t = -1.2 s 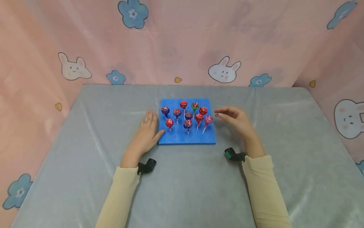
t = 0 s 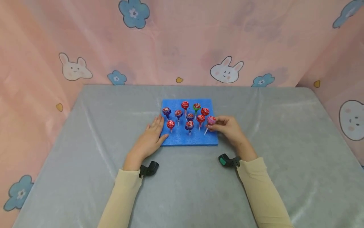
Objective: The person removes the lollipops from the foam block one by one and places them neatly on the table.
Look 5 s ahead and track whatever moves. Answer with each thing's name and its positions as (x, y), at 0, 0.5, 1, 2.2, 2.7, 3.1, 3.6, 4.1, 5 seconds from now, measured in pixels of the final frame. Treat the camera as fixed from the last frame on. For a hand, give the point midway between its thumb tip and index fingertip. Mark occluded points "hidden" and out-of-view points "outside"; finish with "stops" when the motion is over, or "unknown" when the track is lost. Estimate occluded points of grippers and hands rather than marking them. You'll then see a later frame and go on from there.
pink lollipop: (211, 122) (222, 112) (223, 109) (221, 113) stops
right hand: (213, 125) (222, 116) (225, 112) (227, 117) (231, 116) (225, 110) (213, 111) stops

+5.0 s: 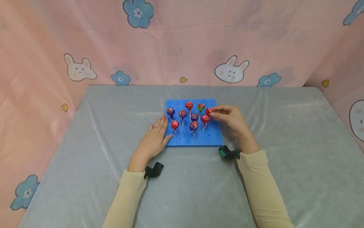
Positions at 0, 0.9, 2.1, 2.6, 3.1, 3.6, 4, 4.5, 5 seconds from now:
red lollipop: (209, 113) (212, 110) (231, 103) (238, 107) (236, 108) (233, 110) (233, 111) stops
right hand: (215, 113) (218, 109) (237, 102) (244, 105) (242, 106) (240, 108) stops

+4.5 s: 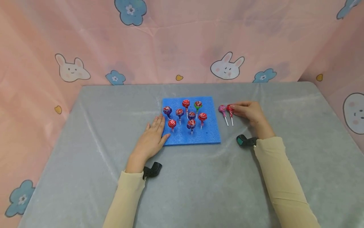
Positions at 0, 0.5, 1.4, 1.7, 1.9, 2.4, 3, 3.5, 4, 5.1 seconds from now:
right hand: (236, 106) (235, 106) (238, 106) (234, 105) (229, 107) (220, 110) (211, 116) (208, 121) (208, 122) (209, 118)

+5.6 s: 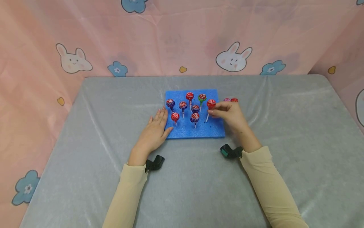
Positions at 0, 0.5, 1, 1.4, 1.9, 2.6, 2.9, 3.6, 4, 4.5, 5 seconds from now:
red lollipop: (211, 105) (215, 103) (220, 100) (228, 97) (241, 94) (248, 96) (247, 98) (245, 101) (242, 103) stops
right hand: (214, 111) (217, 109) (222, 106) (229, 103) (241, 100) (248, 101) (249, 104) (248, 106) (247, 106) (247, 107) (251, 100)

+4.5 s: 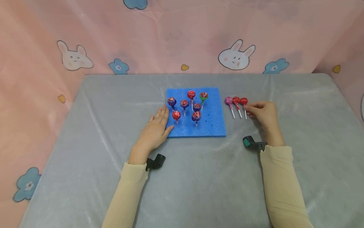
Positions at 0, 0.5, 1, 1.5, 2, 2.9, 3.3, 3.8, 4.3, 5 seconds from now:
purple lollipop: (196, 117) (196, 117) (196, 117) (196, 117) (197, 118) (199, 117) (201, 115) (204, 112) (209, 109) (215, 105)
right hand: (250, 106) (253, 99) (228, 102) (208, 119) (203, 124) (203, 124) (205, 122) (206, 120) (209, 117) (216, 114)

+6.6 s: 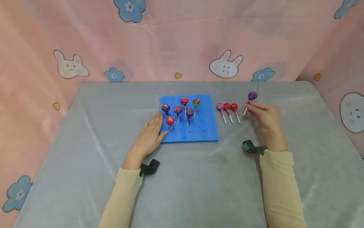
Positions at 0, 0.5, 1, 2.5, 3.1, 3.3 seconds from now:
purple lollipop: (252, 97) (247, 101) (244, 105) (240, 106) stops
right hand: (250, 105) (249, 109) (248, 112) (248, 107) (231, 108) (222, 111)

